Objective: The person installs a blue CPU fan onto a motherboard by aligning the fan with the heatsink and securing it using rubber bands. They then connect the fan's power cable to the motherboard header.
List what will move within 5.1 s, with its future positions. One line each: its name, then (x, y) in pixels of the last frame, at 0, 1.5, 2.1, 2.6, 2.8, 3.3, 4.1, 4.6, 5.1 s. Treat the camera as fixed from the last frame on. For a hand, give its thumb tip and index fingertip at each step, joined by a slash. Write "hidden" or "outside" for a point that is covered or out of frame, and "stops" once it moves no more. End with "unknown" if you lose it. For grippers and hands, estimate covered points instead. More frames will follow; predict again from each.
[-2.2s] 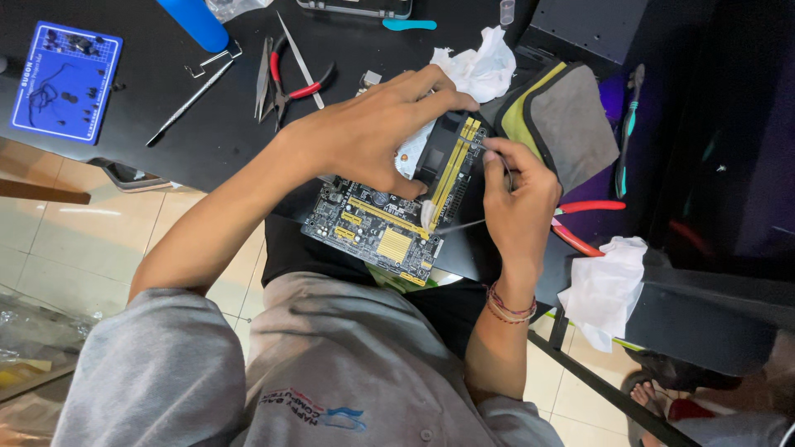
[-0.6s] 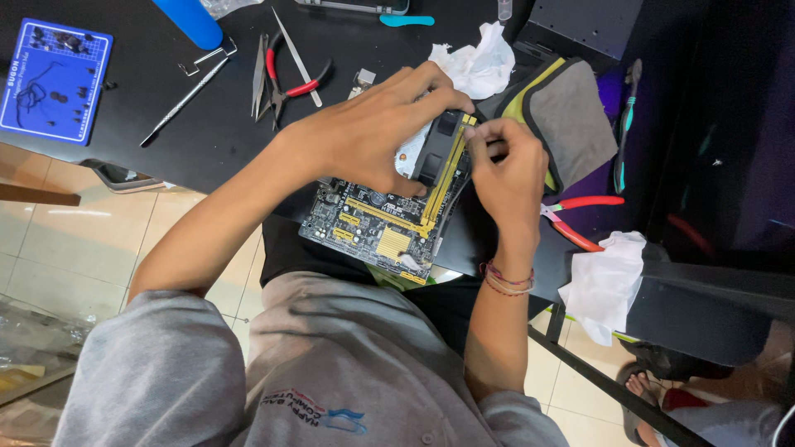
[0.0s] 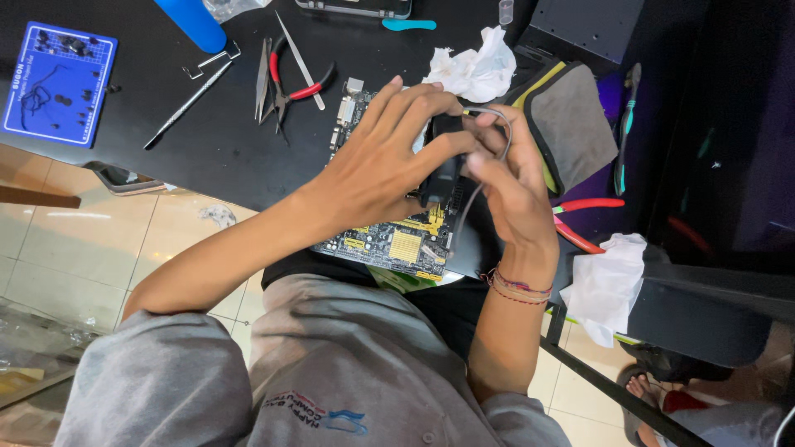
black CPU fan with blue blades and cable: (445, 159) (436, 146) (439, 151) (440, 151) (438, 152) (436, 150) stops
left hand: (431, 207)/(464, 134) (414, 193)/(460, 104) (417, 195)/(461, 113) (411, 191)/(471, 102) (412, 189)/(460, 109) (420, 201)/(453, 113) (420, 196)/(436, 115) stops
right hand: (472, 160)/(482, 126) (503, 120)/(492, 126) (495, 105)/(484, 108) (470, 122)/(454, 118) (459, 145)/(456, 126) (462, 163)/(453, 141) (452, 210)/(444, 202) (406, 260)/(411, 242) (419, 253)/(433, 254)

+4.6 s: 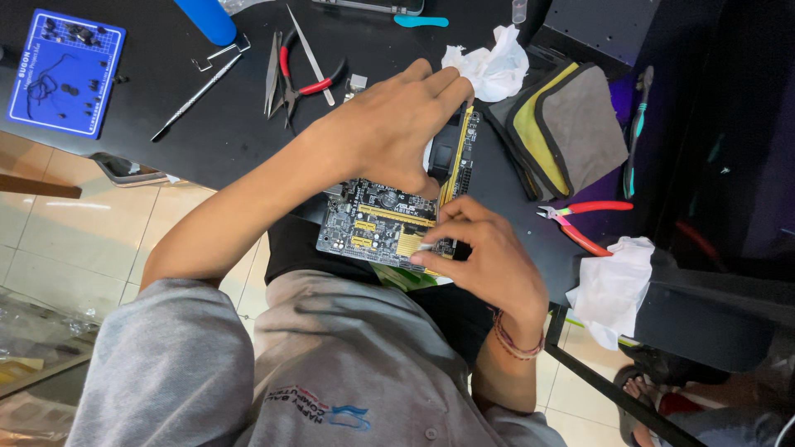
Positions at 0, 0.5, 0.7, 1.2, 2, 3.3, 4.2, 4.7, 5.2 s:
left hand: (432, 196)/(450, 114) (430, 195)/(449, 113) (430, 193)/(448, 113) (429, 194)/(448, 113) (441, 192)/(467, 103) stops
right hand: (416, 259)/(421, 242) (428, 252)/(443, 254) (420, 235)/(460, 260) (453, 243)/(475, 228) (474, 214)/(464, 203) (434, 187)/(453, 181) (434, 187)/(451, 187) (436, 184)/(451, 189) (437, 186)/(448, 180)

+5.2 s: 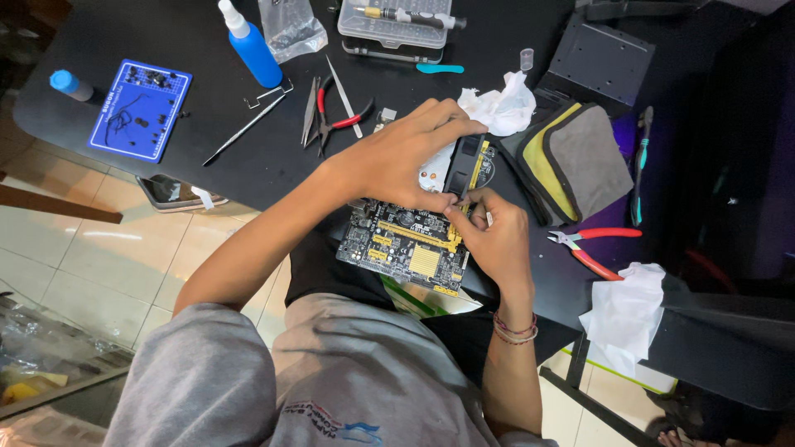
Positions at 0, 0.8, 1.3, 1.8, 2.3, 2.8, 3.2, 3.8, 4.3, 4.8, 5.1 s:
right hand: (451, 211)/(462, 206) (449, 212)/(464, 209) (446, 208)/(463, 208) (449, 210)/(465, 209) (452, 208)/(459, 206) (452, 205)/(459, 204) (451, 208)/(458, 207) (451, 202)/(458, 208) (460, 220)/(475, 205) (477, 221)/(478, 231) (445, 247)/(449, 257)

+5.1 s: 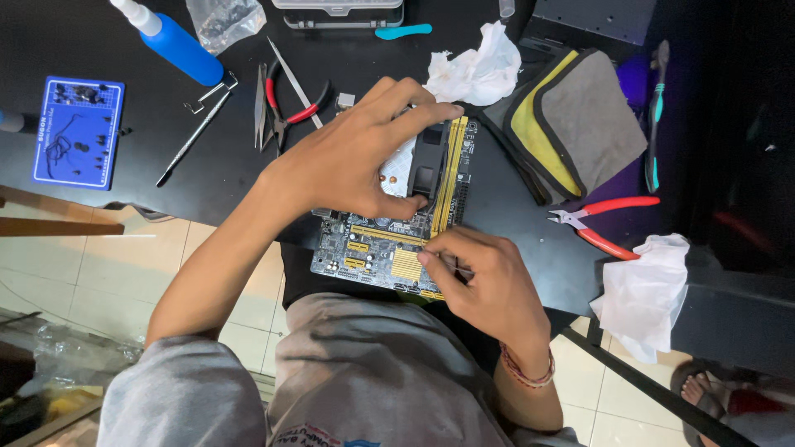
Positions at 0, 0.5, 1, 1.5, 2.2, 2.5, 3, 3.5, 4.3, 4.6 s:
left hand: (421, 202)/(459, 114) (416, 205)/(458, 114) (420, 205)/(456, 120) (426, 197)/(455, 108) (422, 198)/(452, 99) (419, 202)/(445, 111) stops
right hand: (423, 254)/(429, 263) (453, 247)/(454, 259) (436, 219)/(473, 253) (462, 233)/(467, 245) (457, 232)/(459, 222) (456, 234)/(455, 236) (447, 241)/(440, 243) (459, 234)/(465, 225) (496, 209)/(491, 208) (475, 185)/(472, 185)

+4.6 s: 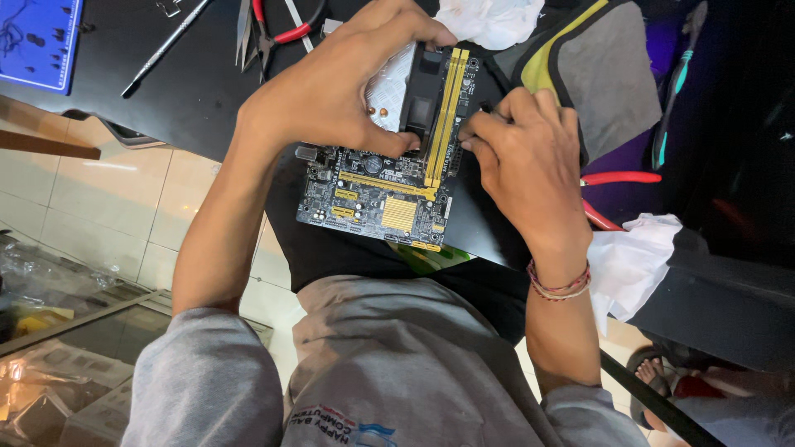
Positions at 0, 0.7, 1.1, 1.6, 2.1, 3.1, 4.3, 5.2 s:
black CPU fan with blue blades and cable: (425, 91) (435, 107) (421, 95) (422, 91) (420, 93) (425, 92) (435, 87) (428, 77)
left hand: (413, 147)/(447, 44) (452, 93)/(455, 51) (445, 45)/(470, 44) (419, 149)/(470, 33) (415, 150)/(470, 39) (418, 149)/(476, 43) (441, 113)/(467, 26) (410, 122)/outside
right hand: (474, 139)/(470, 138) (443, 173)/(445, 176) (446, 157)/(441, 158) (454, 222)/(461, 231) (540, 149)/(520, 147) (467, 37)/(471, 10) (463, 175)/(460, 177) (470, 153)/(461, 154)

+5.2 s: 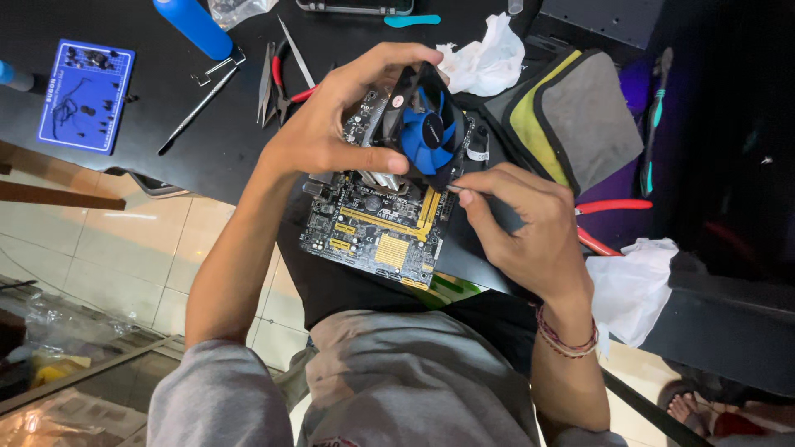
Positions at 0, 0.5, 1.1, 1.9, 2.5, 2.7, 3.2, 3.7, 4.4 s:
left hand: (409, 165)/(434, 58) (408, 157)/(436, 58) (400, 138)/(432, 43) (406, 158)/(434, 53) (404, 165)/(439, 60) (404, 172)/(440, 60) (401, 168)/(437, 59) (410, 175)/(442, 67) (424, 196)/(459, 86)

